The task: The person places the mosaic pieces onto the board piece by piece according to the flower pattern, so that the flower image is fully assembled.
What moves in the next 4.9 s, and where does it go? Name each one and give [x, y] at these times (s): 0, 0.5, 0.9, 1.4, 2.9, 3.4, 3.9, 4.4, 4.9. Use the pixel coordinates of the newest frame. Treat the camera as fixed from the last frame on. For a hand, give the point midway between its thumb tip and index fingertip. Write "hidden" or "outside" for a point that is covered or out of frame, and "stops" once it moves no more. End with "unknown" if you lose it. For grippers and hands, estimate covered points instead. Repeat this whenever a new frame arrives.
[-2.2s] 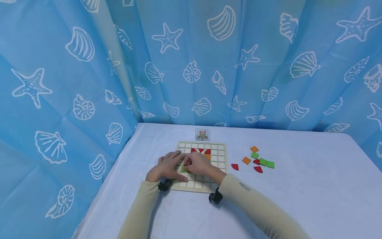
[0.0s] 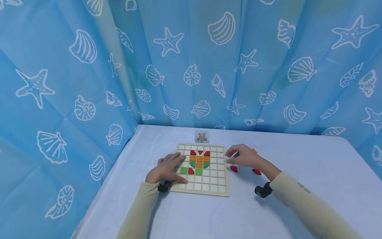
red quarter-circle tile: [234, 169] [234, 169] [233, 168] [235, 168] [219, 164] [208, 168] [206, 173] stops
right hand: [227, 157] [238, 161] [232, 165] [233, 168] [220, 161] [210, 164] [207, 169] stops

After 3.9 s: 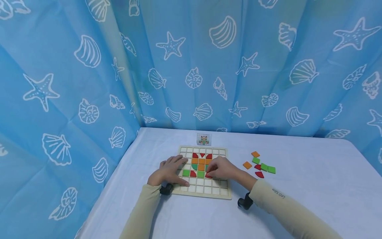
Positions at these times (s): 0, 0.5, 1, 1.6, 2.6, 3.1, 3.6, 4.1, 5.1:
green square tile: [272, 170] [272, 170] [272, 170] [272, 170] [272, 170] [272, 170] [271, 169] [271, 168] [271, 154]
right hand: [209, 171] [209, 172] [209, 173] [209, 171] [254, 159] [269, 165] [268, 167] [269, 167] [268, 150]

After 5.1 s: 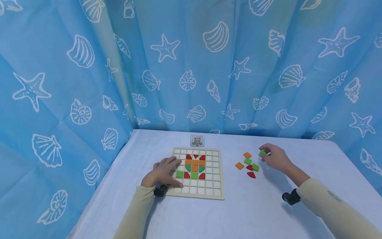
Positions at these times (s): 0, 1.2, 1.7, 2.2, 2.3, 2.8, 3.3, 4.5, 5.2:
green square tile: [263, 154] [220, 159] [211, 171] [209, 176] stops
right hand: [259, 151] [219, 155] [210, 168] [210, 172] [209, 173] [210, 174] [211, 174] [250, 157] [252, 164]

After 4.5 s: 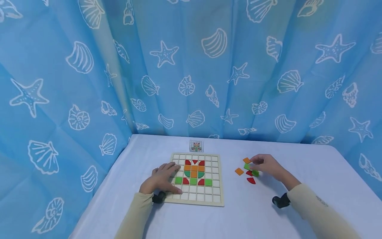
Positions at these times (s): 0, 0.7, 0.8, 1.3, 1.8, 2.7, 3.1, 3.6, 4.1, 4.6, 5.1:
green square tile: [255, 173] [257, 171] [257, 170] [259, 169] [259, 168] [233, 151] [206, 167] [193, 183] [192, 188] stops
right hand: [250, 162] [251, 169] [252, 169] [257, 168] [257, 168] [233, 151] [207, 165] [196, 179] [195, 186] [195, 186] [199, 178]

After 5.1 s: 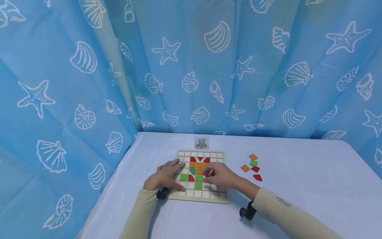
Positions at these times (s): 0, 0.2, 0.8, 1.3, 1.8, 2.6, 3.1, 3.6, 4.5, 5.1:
orange square tile: [253, 157] [253, 157] [253, 157] [253, 157] [253, 157] [254, 157] [257, 154] [257, 152] [231, 144] [209, 155]
right hand: [204, 176] [209, 171] [233, 157] [250, 151] [252, 154] [253, 156] [256, 153] [255, 153] [231, 143] [209, 154]

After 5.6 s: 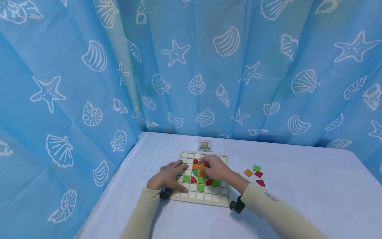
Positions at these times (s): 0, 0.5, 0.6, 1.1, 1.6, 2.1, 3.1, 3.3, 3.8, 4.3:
orange square tile: [202, 166] [195, 179] [193, 182] [192, 187] stops
right hand: [202, 164] [197, 176] [196, 178] [195, 185] [195, 185] [202, 174] [252, 168] [258, 169] [259, 178] [258, 181]

